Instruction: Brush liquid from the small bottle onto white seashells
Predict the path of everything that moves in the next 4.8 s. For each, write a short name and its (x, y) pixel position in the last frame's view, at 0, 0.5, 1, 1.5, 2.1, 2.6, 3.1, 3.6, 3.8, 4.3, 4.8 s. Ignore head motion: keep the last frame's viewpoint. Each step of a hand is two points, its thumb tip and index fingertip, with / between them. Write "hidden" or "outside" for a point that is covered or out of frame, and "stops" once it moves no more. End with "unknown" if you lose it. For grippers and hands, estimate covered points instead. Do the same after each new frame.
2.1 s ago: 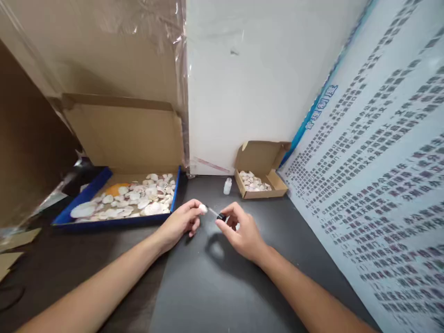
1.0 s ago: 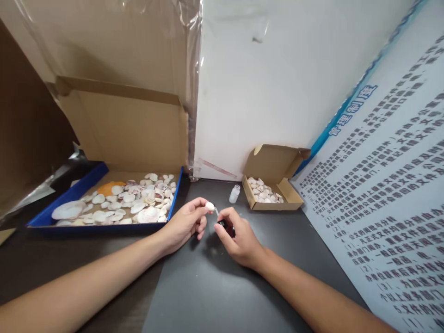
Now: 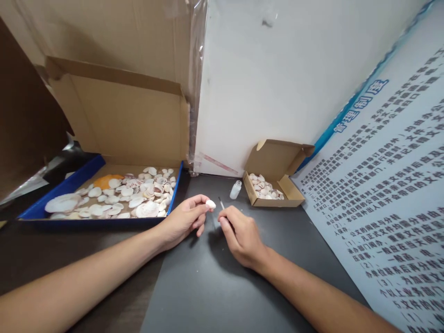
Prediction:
small brush with black cap handle: (224, 210) (219, 214) (220, 215) (220, 216) (222, 215) (224, 213) (222, 216) (219, 219) (223, 213) stops
right hand: (222, 220)/(219, 226) (221, 225)/(220, 233) (220, 226)/(221, 234) (218, 230)/(221, 235) (218, 230)/(221, 234) (220, 227)/(224, 232) (219, 228)/(222, 232) (218, 233)/(221, 236) (220, 228)/(223, 232) stops

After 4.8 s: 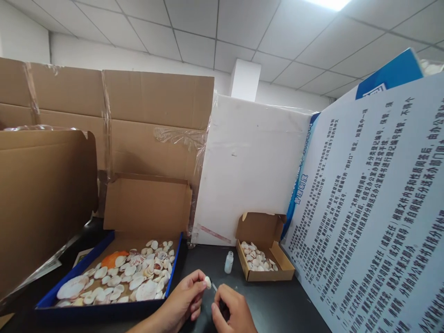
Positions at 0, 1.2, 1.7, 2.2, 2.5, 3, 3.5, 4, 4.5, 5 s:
right hand: (215, 305)/(220, 312) (214, 314)/(218, 320) (215, 309)/(219, 316) (212, 319)/(215, 324) (213, 314)/(218, 321) (215, 311)/(218, 319) (215, 308)/(218, 314) (215, 310)/(218, 317) (214, 320)/(219, 324) (217, 305)/(220, 312)

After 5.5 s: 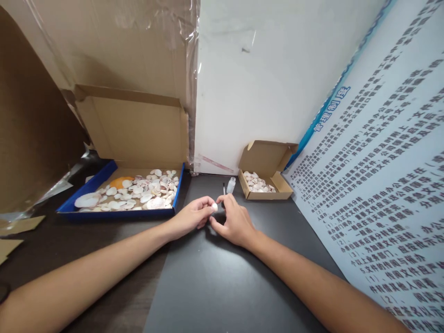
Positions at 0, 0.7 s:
left hand: (218, 208)/(214, 209) (221, 214)/(214, 220)
right hand: (213, 217)/(216, 205) (211, 216)/(219, 214)

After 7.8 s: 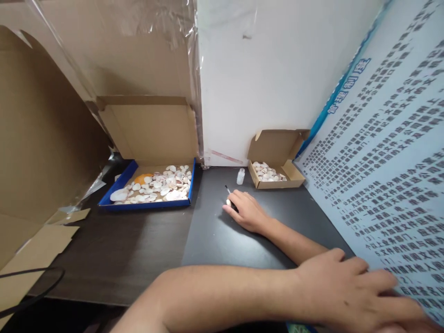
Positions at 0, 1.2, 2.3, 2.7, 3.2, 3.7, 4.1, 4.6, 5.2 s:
small white seashell: (228, 203) (224, 203) (214, 197) stops
small brush with black cap handle: (230, 195) (226, 194) (223, 202) (226, 202) (224, 204) (224, 204) (225, 202) (223, 207) (225, 207)
right hand: (224, 206)/(230, 207) (219, 206)/(227, 208) (224, 212)/(228, 217) (225, 211)/(230, 217) stops

